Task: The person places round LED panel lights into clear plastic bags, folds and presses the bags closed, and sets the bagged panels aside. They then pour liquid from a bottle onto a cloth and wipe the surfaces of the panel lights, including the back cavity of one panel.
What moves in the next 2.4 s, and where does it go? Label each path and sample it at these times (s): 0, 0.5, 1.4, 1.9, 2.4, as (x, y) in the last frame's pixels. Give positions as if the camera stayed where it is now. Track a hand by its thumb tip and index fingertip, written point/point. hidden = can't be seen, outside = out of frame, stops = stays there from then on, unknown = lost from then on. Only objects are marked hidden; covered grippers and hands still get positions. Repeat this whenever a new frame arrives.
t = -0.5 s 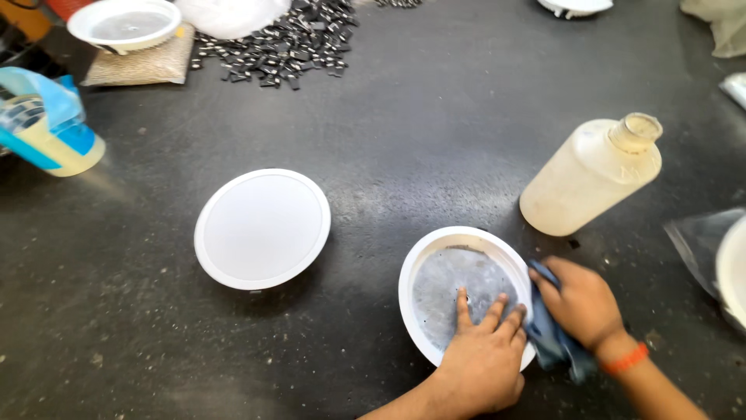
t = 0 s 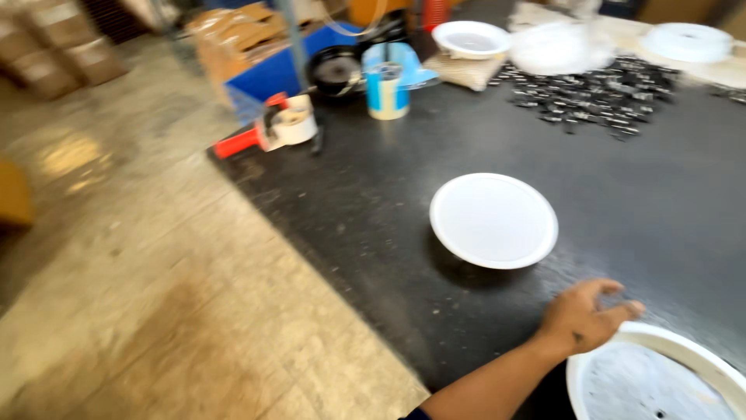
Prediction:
round white light housing with grey cavity: (659, 397) (680, 408) outside (642, 219) (642, 219)
left hand: (647, 318)/(628, 301) (654, 336)/(664, 336) (614, 362)/(629, 358) (599, 296)/(609, 303) (612, 330)/(623, 332)

